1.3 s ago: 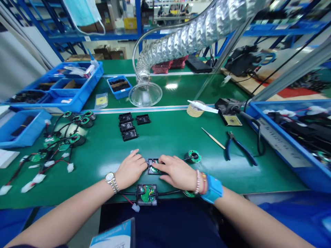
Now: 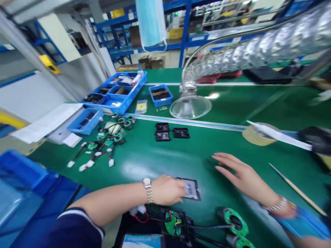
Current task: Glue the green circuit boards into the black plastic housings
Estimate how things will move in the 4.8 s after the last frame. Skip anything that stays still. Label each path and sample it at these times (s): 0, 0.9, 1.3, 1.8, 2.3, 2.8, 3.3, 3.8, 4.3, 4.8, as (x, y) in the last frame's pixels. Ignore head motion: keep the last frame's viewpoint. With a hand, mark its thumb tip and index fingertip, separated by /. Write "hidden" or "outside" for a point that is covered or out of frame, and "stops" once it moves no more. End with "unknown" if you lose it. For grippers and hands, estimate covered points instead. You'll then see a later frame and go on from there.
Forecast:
green circuit board with cables and round module: hidden (117, 135) (190, 158) (182, 167) (182, 156) (183, 159) (183, 159) (184, 160) (190, 165) (192, 169)
white glue tube: (279, 136) (279, 136) (279, 136) (279, 136) (289, 135) (248, 143) (264, 143) (262, 149) (275, 190) (268, 206)
left hand: (181, 202)/(181, 196) (139, 135)/(135, 133) (203, 171)/(205, 159) (178, 160)/(180, 160) (184, 159)/(177, 162) (183, 165)/(179, 166) (183, 165)/(178, 167) (184, 167)/(180, 167) (187, 171)/(181, 175) (189, 176)/(182, 179)
right hand: (213, 167)/(204, 157) (199, 175)/(187, 156) (208, 175)/(205, 166) (254, 148)/(250, 146) (311, 139)/(300, 137) (274, 136)/(267, 134) (279, 134)/(260, 134) (272, 136)/(257, 144) (285, 176)/(239, 166) (267, 195)/(229, 176)

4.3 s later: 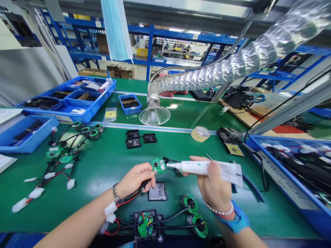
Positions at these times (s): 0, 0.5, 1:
white glue tube: (206, 169) (203, 181) (202, 181)
right hand: (210, 159)/(189, 158) (203, 174)/(184, 167) (202, 176)/(184, 168)

